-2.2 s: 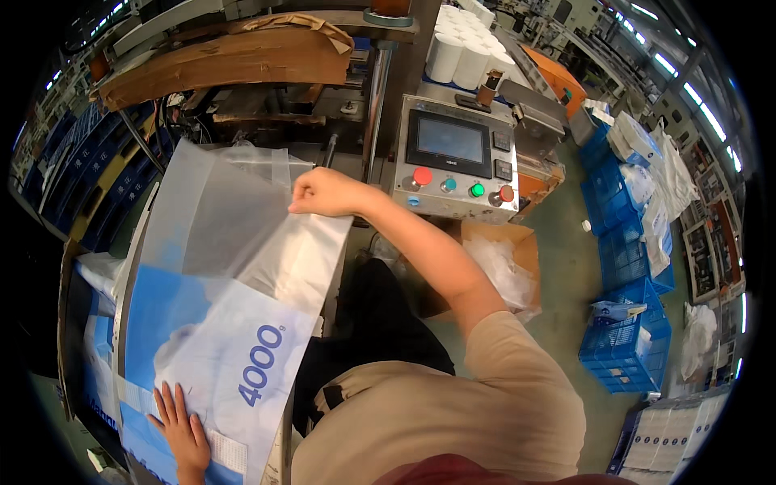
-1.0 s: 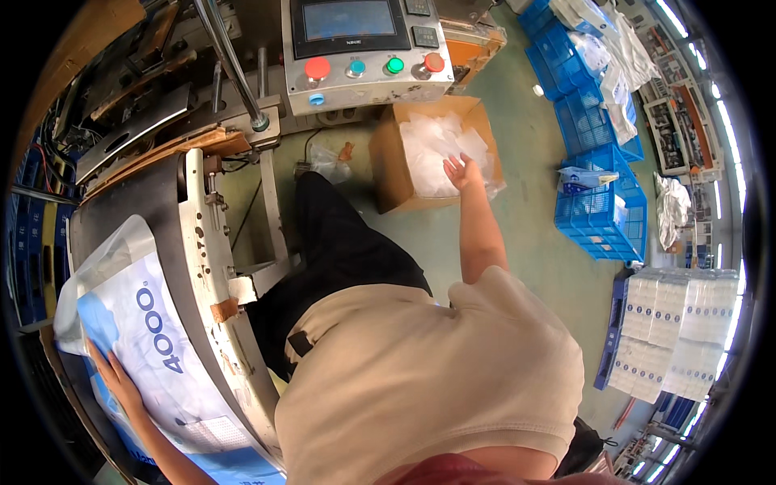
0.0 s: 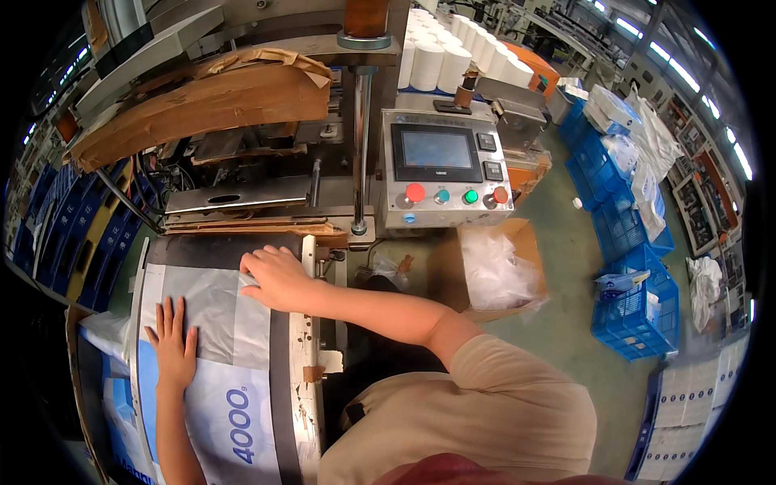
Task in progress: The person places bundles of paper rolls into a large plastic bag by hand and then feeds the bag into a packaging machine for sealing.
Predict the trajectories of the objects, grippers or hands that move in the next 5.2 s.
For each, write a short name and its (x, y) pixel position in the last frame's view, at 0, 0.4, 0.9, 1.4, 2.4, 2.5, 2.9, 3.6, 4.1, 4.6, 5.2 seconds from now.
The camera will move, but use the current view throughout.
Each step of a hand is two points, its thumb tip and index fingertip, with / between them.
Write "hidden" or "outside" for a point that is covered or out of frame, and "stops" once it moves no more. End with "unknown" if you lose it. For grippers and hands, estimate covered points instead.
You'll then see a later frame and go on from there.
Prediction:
blue and white printed plastic bag: (212, 400) (211, 398) (218, 394) (233, 389) (248, 279) (254, 271) (249, 284) (253, 279) (251, 271) (256, 266) (259, 271)
left hand: (193, 329)/(180, 301) (210, 293)/(202, 256) (220, 294)/(225, 279) (167, 276)/(156, 277) (167, 134)/(159, 136) (168, 134)/(161, 137) (167, 135)/(163, 140) (164, 146)/(166, 152) (165, 133)/(165, 143) (180, 128)/(180, 142) (174, 129)/(171, 135)
right hand: (247, 288)/(251, 276) (240, 288)/(237, 279) (242, 289)/(219, 282) (260, 280)/(277, 272) (317, 104)/(305, 107) (320, 94)/(307, 97) (312, 134)/(305, 125) (312, 124)/(298, 119) (310, 114)/(306, 107) (309, 110)/(297, 105) (310, 108)/(304, 101)

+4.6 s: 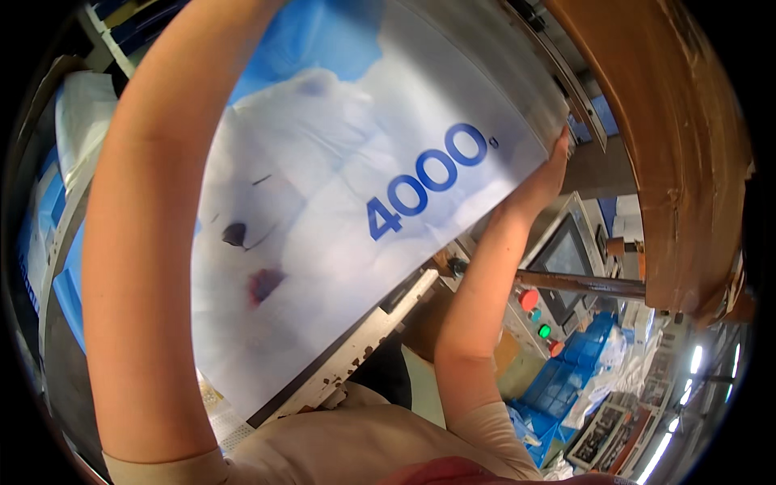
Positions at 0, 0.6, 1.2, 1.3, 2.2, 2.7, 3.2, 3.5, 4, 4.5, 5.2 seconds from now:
blue and white printed plastic bag: (321, 194) (319, 201) (303, 229) (298, 231) (254, 267) (228, 272) (192, 306) (172, 326) (166, 416) (162, 412) (168, 382)
left hand: outside outside (391, 158)/(401, 86) (382, 159)/(401, 94) (382, 126)/(391, 32) (348, 159)/(365, 60) unknown
right hand: (566, 138)/(553, 108) (569, 139)/(560, 112) (535, 189)/(536, 162) (511, 222)/(516, 192) (391, 314)/(399, 297) (399, 314)/(405, 299) (401, 315)/(403, 301) (394, 315)/(395, 301) (365, 313)/(366, 297) (363, 324)/(381, 305) (364, 324)/(377, 304)

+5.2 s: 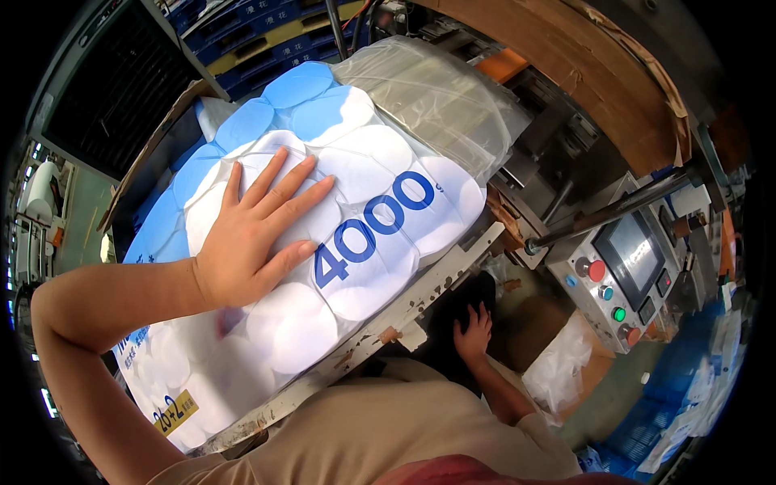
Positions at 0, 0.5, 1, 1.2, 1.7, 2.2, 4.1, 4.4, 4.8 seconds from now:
blue and white printed plastic bag: (301, 244) (311, 233) (309, 235) (303, 233) (313, 222) (290, 240) (177, 367) (177, 367) hidden
right hand: (457, 324)/(471, 306) (455, 323)/(469, 305) (457, 323)/(471, 306) (456, 325)/(470, 309) (447, 323)/(467, 303) (456, 321)/(471, 305) (458, 305)/(462, 290) (478, 317)/(476, 305) (507, 153)/(533, 122)

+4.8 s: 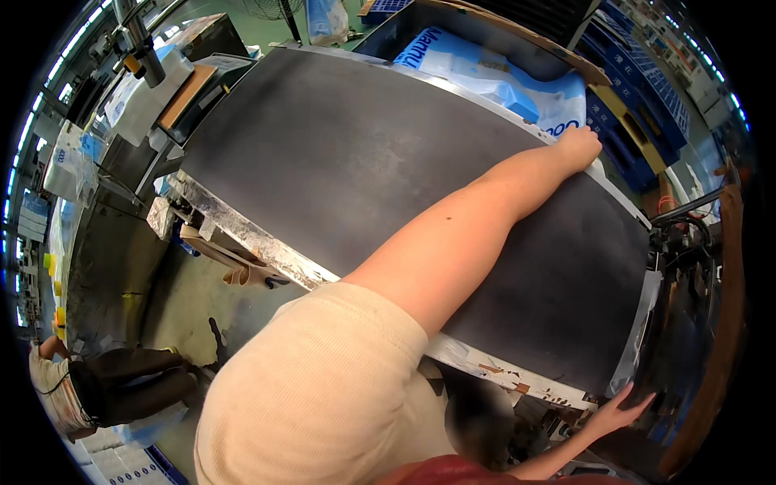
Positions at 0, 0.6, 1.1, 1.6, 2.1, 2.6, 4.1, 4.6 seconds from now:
blue and white printed plastic bag: (497, 82) (503, 86) (598, 143) (548, 266) (501, 277) (487, 253) (478, 272) (479, 283)
clear plastic offcut strip: (637, 330) (540, 440) outside hidden hidden hidden hidden hidden
left hand: (587, 159)/(590, 158) (582, 117)/(577, 116) (616, 100)/(614, 93) (490, 461)/(493, 454) (528, 242)/(535, 196) (425, 105)/(403, 74) (451, 65)/(417, 67) (514, 282)/(548, 273)
right hand: (635, 386)/(654, 392) (519, 464)/(516, 458) outside (525, 475)/(539, 442) (536, 444)/(545, 426) (540, 433)/(547, 423) (552, 433)/(556, 424) (541, 463)/(539, 439)

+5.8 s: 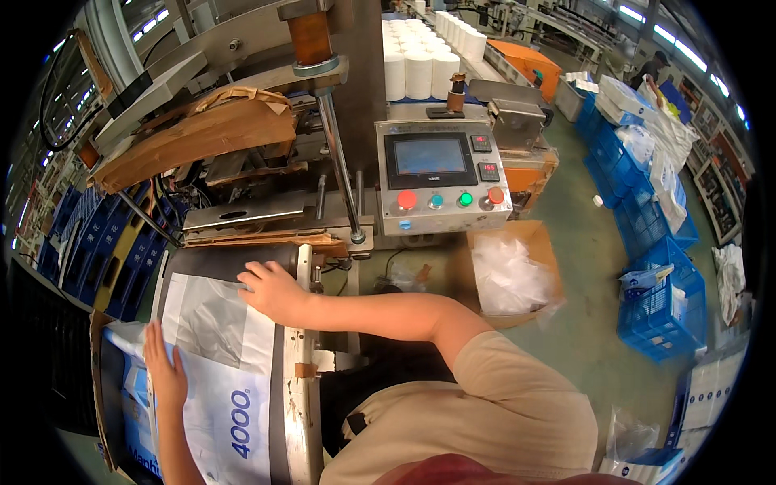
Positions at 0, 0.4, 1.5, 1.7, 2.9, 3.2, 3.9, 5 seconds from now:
blue and white printed plastic bag: (218, 388) (227, 387) (260, 284) (265, 279) (274, 291) (253, 287) (241, 276) hidden
left hand: (172, 353)/(157, 325) (198, 296)/(190, 289) (182, 169)/(181, 170) (183, 169)/(182, 172) (196, 149)/(195, 156) (215, 149)/(200, 138) (264, 223)/(243, 197) unknown
right hand: (258, 301)/(252, 296) (257, 294)/(263, 293) (312, 119)/(304, 126) (316, 109)/(310, 114) (311, 135)/(313, 129) (302, 153)/(306, 139) (392, 291)/(389, 272) (395, 294)/(405, 267)

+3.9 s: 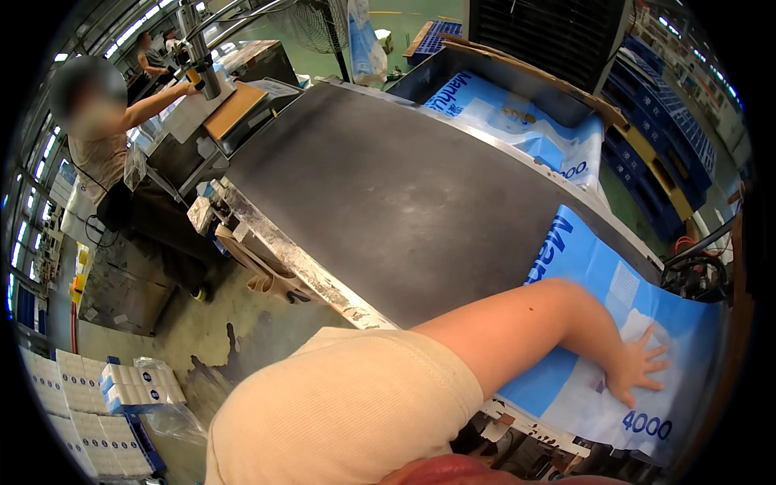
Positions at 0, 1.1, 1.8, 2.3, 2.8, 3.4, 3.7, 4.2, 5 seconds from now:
blue and white printed plastic bag: (606, 352) hidden (607, 347) (591, 356) (617, 369) (624, 361) (625, 357) (589, 348) (587, 334)
right hand: (490, 447)/(506, 453) (485, 442)/(497, 461) (477, 441)/(493, 455) (478, 442)/(488, 460) (488, 446)/(500, 460) (487, 441)/(491, 452) (489, 440)/(495, 452) (490, 442)/(503, 450) (487, 425)/(508, 436)

